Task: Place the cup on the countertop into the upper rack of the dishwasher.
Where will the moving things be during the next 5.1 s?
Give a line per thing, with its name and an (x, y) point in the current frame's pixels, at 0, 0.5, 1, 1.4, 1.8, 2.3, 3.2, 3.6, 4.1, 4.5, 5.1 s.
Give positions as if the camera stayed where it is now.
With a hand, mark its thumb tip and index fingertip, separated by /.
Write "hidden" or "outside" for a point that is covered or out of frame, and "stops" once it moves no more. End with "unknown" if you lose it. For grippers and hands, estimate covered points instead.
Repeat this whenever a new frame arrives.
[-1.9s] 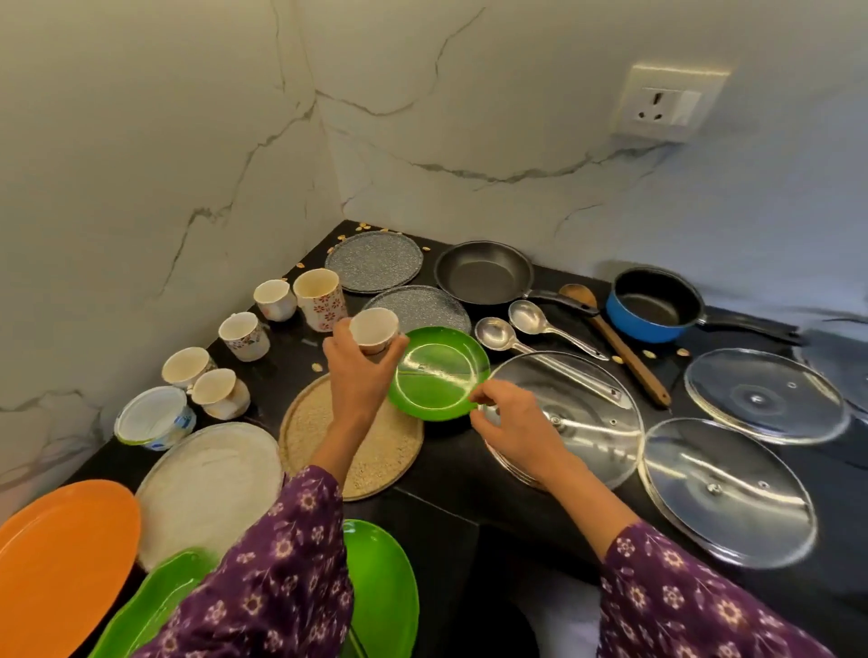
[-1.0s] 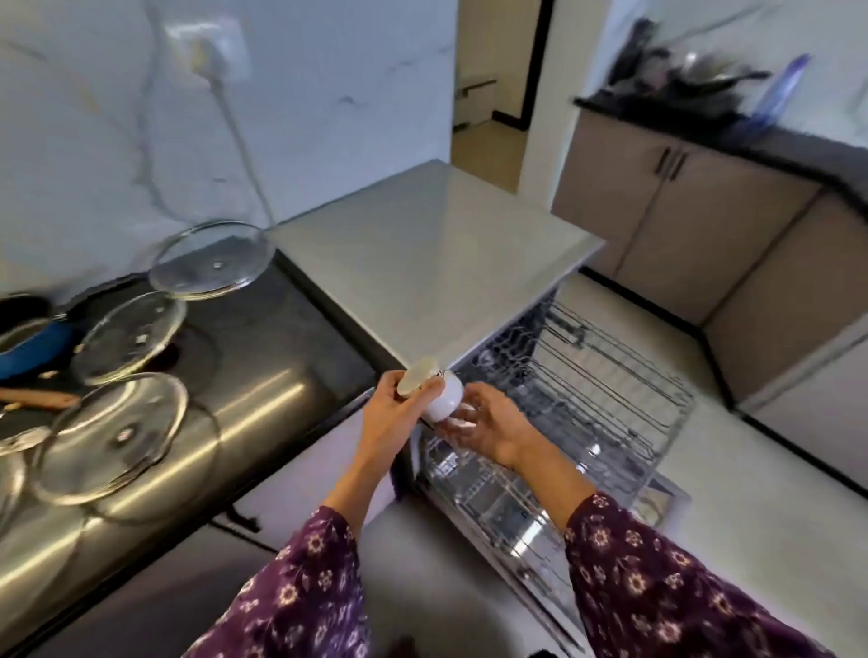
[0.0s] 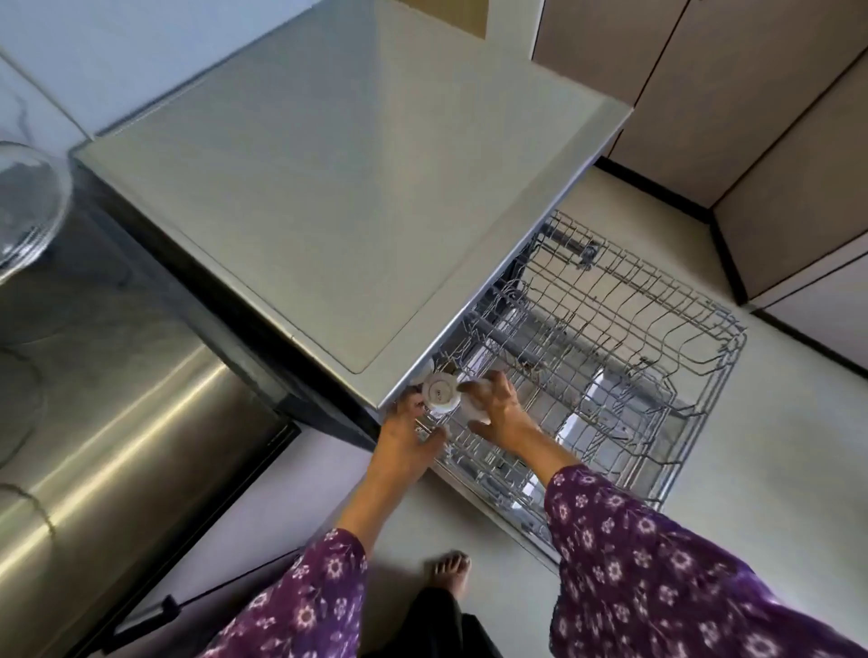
small white cup with dark markings: (475, 403) (472, 418) (473, 429) stops
left hand: (444, 430)/(427, 398) (449, 425)/(432, 397) (450, 440)/(436, 414) (445, 454)/(432, 426) (440, 470)/(429, 448) outside unknown
right hand: (473, 427)/(460, 385) (470, 447)/(471, 389) (481, 451)/(469, 396) (490, 449)/(475, 393) (455, 416)/(451, 406) (25, 567)/outside outside outside outside outside (134, 492)/(110, 544)

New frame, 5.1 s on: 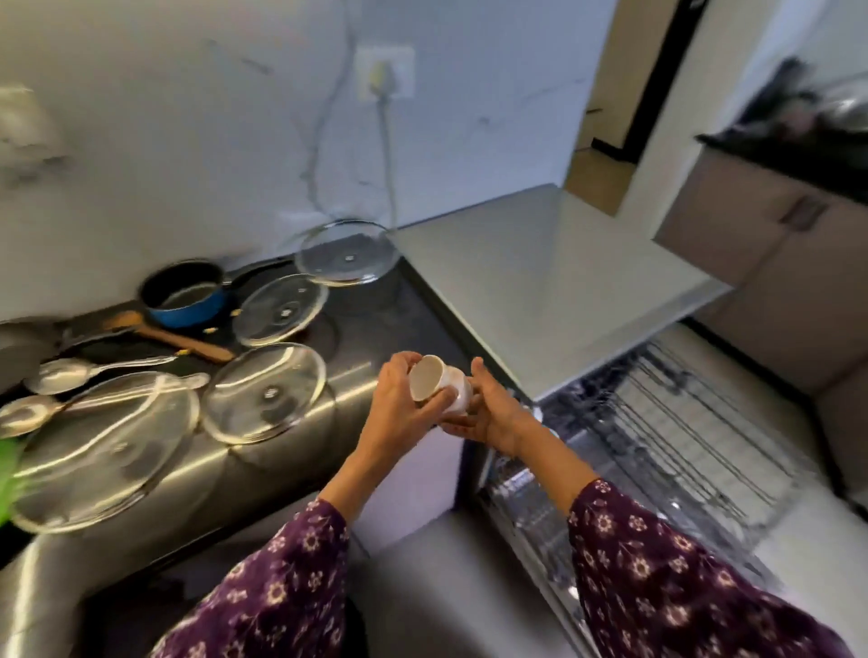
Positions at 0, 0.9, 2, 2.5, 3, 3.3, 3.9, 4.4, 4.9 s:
small cream patterned cup: (439, 384) (606, 471) (584, 498) (586, 506) stops
left hand: (450, 393)/(425, 363) (572, 396)/(561, 377) (565, 385)/(565, 370) (563, 385)/(565, 370) (552, 395)/(542, 366) (410, 399)/(393, 374) outside outside outside
right hand: (470, 362)/(439, 386) (601, 457)/(610, 452) (582, 519)/(584, 480) (596, 526)/(578, 483) (583, 457)/(575, 448) (467, 411)/(458, 405) (3, 501)/outside outside outside

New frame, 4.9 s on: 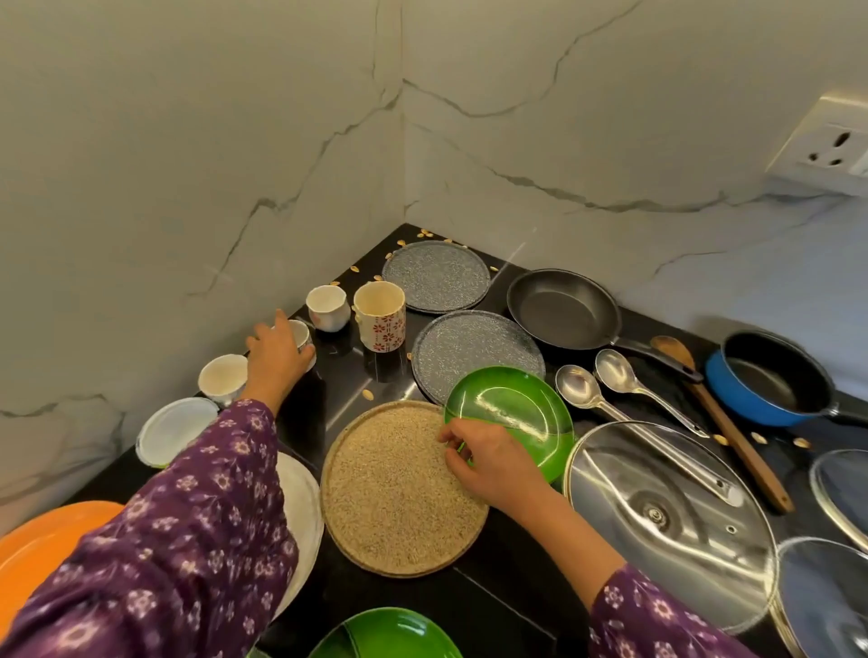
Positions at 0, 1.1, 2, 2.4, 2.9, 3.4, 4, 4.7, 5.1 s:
small white floral cup: (300, 341) outside outside outside outside outside stops
left hand: (309, 347)/(278, 318) outside outside outside outside outside outside (337, 450)/(304, 412) (257, 400)/(207, 366)
right hand: (446, 447)/(439, 439) outside outside outside outside outside outside (534, 413)/(536, 401) (411, 427)/(412, 421)

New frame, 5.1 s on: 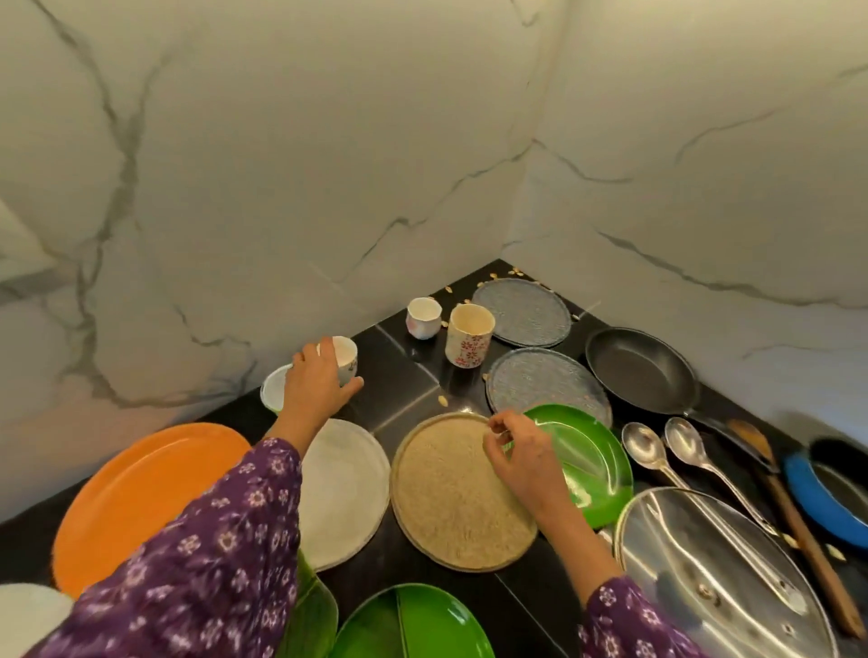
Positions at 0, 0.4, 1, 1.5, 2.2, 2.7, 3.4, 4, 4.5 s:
small cup with dark flower print: (342, 358) (347, 355) (653, 427) hidden hidden hidden hidden hidden hidden
left hand: (359, 379)/(328, 341) (360, 361)/(336, 334) (659, 441)/(626, 380) unknown
right hand: (486, 437)/(488, 432) (484, 444)/(486, 436) (672, 522)/(673, 519) unknown

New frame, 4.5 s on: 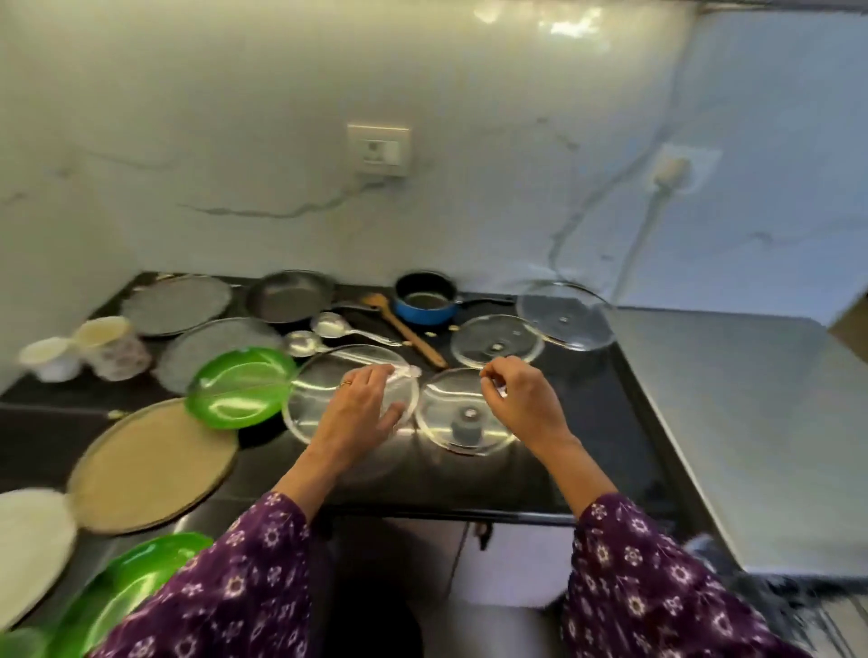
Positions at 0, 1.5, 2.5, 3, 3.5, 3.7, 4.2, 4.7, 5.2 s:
plastic tub with blue label: hidden outside (324, 313) outside outside outside outside outside outside
left hand: (403, 403)/(390, 373) outside (355, 335)/(328, 299) (783, 544)/(760, 487) (840, 624)/(854, 586) (828, 621)/(842, 585) (838, 621)/(853, 593) stops
right hand: (486, 383)/(487, 384) (57, 416)/(62, 403) (364, 310)/(350, 325) (842, 498)/(834, 498) outside outside outside outside outside

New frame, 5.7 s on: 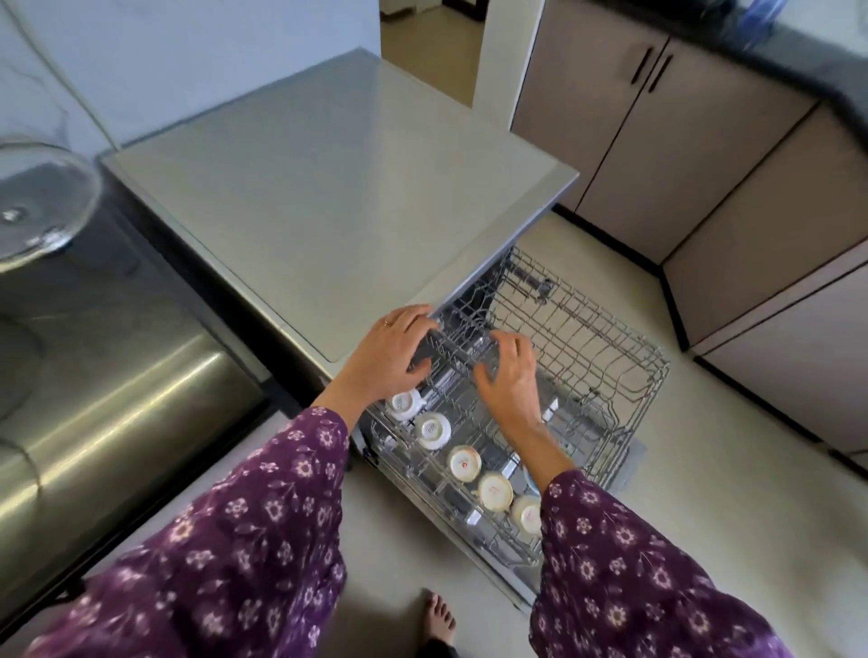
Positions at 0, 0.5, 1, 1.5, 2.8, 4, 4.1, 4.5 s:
small white cup with orange print: hidden hidden hidden hidden hidden (389, 350) (436, 350) (525, 374)
left hand: (430, 362)/(432, 327) (62, 407)/(49, 362) unknown
right hand: (482, 361)/(492, 331) (204, 330)/(194, 297) outside unknown

